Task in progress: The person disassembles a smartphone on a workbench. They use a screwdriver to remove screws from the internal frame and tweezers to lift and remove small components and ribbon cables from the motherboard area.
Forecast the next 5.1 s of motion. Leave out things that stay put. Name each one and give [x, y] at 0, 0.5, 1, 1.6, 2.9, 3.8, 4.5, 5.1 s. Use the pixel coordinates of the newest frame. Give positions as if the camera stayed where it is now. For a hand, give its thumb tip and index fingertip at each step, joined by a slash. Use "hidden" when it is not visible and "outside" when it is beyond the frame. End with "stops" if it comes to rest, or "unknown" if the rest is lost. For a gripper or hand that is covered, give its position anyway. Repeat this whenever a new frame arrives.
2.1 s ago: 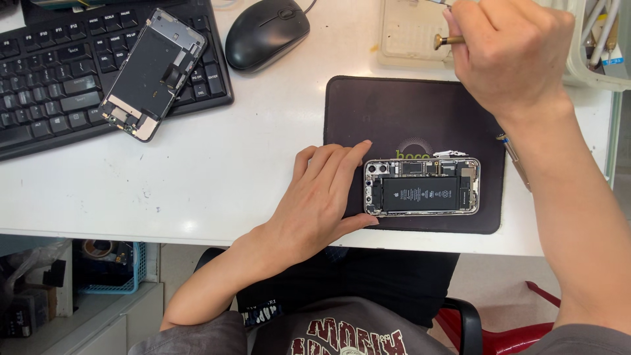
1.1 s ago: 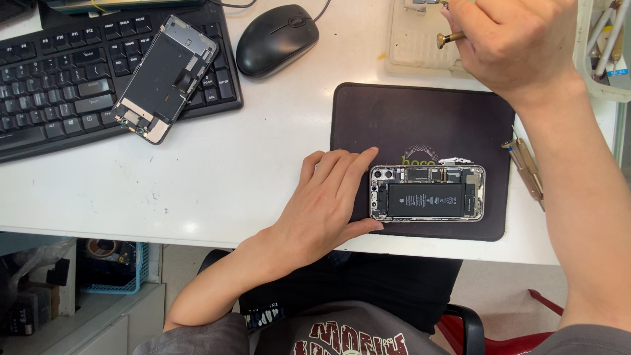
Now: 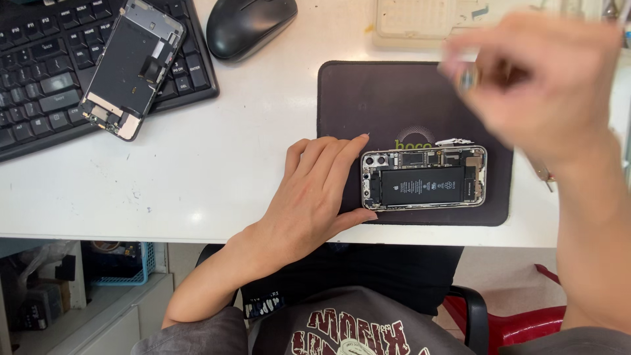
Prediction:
plain brass screwdriver: [480, 76] [441, 170] [431, 167] [442, 174] [523, 159] [531, 158] stops
gold screwdriver with blue band: [541, 172] [541, 172] [541, 172] [541, 172] [541, 172] [541, 172] [500, 98] [442, 124]
left hand: [371, 218]/[363, 137] [372, 218]/[366, 135] [371, 217]/[366, 135] [371, 217]/[367, 139] [377, 214]/[378, 141] [381, 211]/[380, 139] stops
right hand: [462, 68]/[454, 65] [416, 165]/[415, 154] [409, 172]/[405, 156] [430, 175]/[419, 154] [524, 108]/[533, 106] [525, 123]/[526, 110] [486, 121]/[516, 82] [412, 147]/[456, 93]

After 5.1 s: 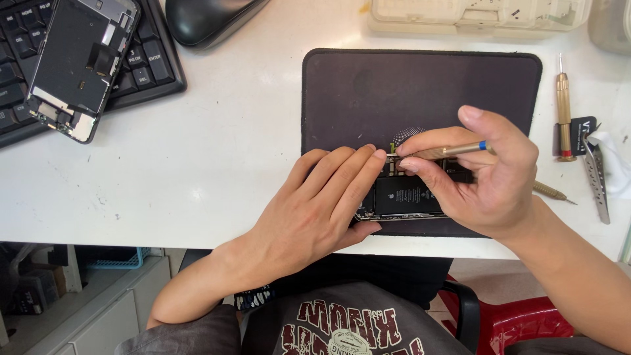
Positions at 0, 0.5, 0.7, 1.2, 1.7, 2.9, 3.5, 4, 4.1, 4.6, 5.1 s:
opened smartphone body with battery: [412, 189] [405, 190] [405, 191] [400, 197] [403, 194] [405, 192] [407, 192] [416, 197] [416, 198] [413, 198] [409, 198]
gold screwdriver with blue band: [447, 152] hidden hidden hidden hidden hidden [411, 164] [470, 159] [466, 167] [431, 172] [421, 170]
left hand: [371, 229]/[378, 152] [368, 227]/[378, 151] [367, 227]/[376, 152] [368, 228]/[377, 151] [369, 228]/[377, 152] [367, 229]/[373, 155] [366, 231]/[374, 155] [387, 195]/[376, 157] [389, 190]/[379, 165] [343, 176]/[347, 168] [343, 181]/[344, 172]
right hand: [411, 159]/[466, 109] [389, 182]/[407, 154] [402, 178]/[428, 163] [419, 185]/[403, 168] [420, 185]/[394, 158] [407, 181]/[388, 144] [407, 179]/[396, 127] [446, 165]/[473, 74] [443, 171]/[467, 82] [410, 181]/[397, 137] [402, 183]/[389, 142]

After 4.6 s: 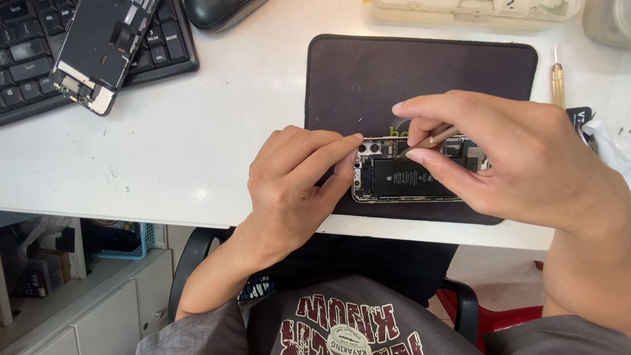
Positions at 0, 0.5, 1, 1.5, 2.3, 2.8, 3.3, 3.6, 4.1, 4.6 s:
opened smartphone body with battery: [418, 171] [414, 170] [389, 178] [386, 179] [388, 176] [385, 172] [380, 168] [379, 170] [378, 175] [386, 173]
gold screwdriver with blue band: [437, 138] [428, 138] hidden hidden hidden hidden hidden hidden hidden [401, 159]
left hand: [349, 150]/[354, 139] [349, 156]/[351, 144] [353, 155]/[344, 158] [351, 154]/[348, 146] [359, 157]/[347, 157] [359, 158]/[347, 158] stops
right hand: [415, 155]/[404, 107] [407, 159]/[396, 114] [396, 178]/[429, 169] [413, 182]/[399, 163] [420, 180]/[392, 159] [402, 169]/[392, 144] [391, 172]/[401, 154] [392, 173]/[398, 156] [401, 183]/[378, 141] [397, 175]/[383, 123]

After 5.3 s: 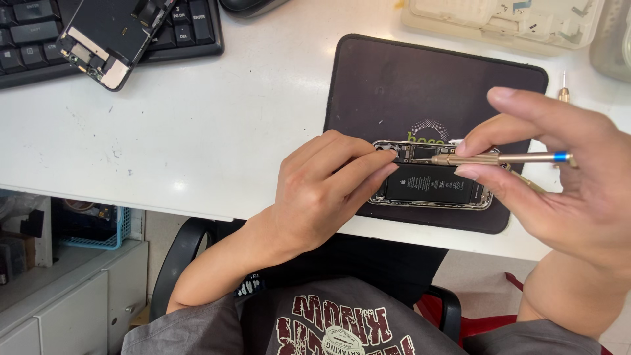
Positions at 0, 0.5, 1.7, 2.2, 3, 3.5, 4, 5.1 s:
opened smartphone body with battery: [430, 176] [429, 181] [491, 202] [491, 202] [487, 189] [444, 178] [428, 175] [422, 176]
gold screwdriver with blue band: [490, 159] [481, 165] outside outside outside [441, 154] [442, 156] [438, 149]
left hand: [390, 168]/[389, 154] [401, 182]/[401, 166] unknown
right hand: [468, 166]/[501, 88] [451, 171]/[480, 95] outside outside [617, 133]/outside [430, 166]/[431, 153] [419, 160]/[420, 153] [421, 162]/[422, 142]

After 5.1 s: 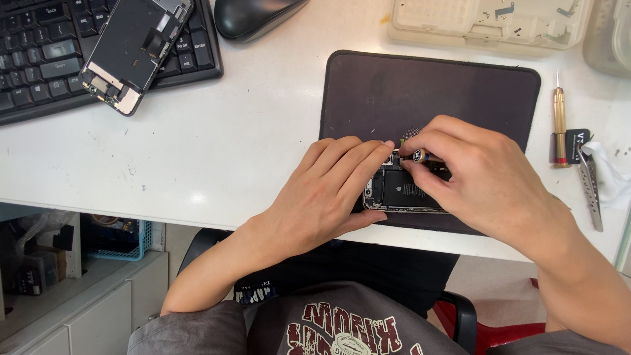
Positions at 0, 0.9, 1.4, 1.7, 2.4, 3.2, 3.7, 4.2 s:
opened smartphone body with battery: [408, 183] [414, 186] [415, 185] [413, 185] [416, 185] [423, 182] [412, 185] [409, 186]
gold screwdriver with blue band: [426, 157] [440, 169] [436, 150] [431, 152] [432, 154] [444, 147] [419, 173] [416, 177]
left hand: [377, 220]/[387, 144] [379, 222]/[395, 159] [379, 218]/[387, 153] [379, 219]/[388, 157] [379, 218]/[386, 156] [380, 217]/[387, 162] stops
right hand: [410, 170]/[410, 150] [407, 174]/[403, 165] [405, 167]/[402, 154] [408, 169]/[403, 157] [407, 171]/[405, 152] [415, 161]/[413, 148] [416, 177]/[410, 161] [416, 174]/[408, 159]

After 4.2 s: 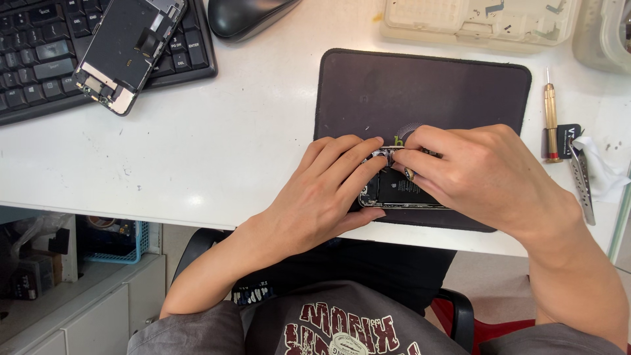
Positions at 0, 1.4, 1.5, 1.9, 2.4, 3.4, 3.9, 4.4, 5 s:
gold screwdriver with blue band: [411, 174] [418, 170] [427, 165] [430, 172] [432, 164] [417, 175] [438, 174] [434, 170] [423, 166]
right hand: [411, 171]/[404, 156] [418, 169]/[410, 150] [426, 165]/[418, 148] [425, 168]/[420, 152] [414, 165]/[418, 155] [411, 181]/[419, 163] [418, 173]/[421, 158] [411, 172]/[413, 160] [413, 171]/[418, 161]

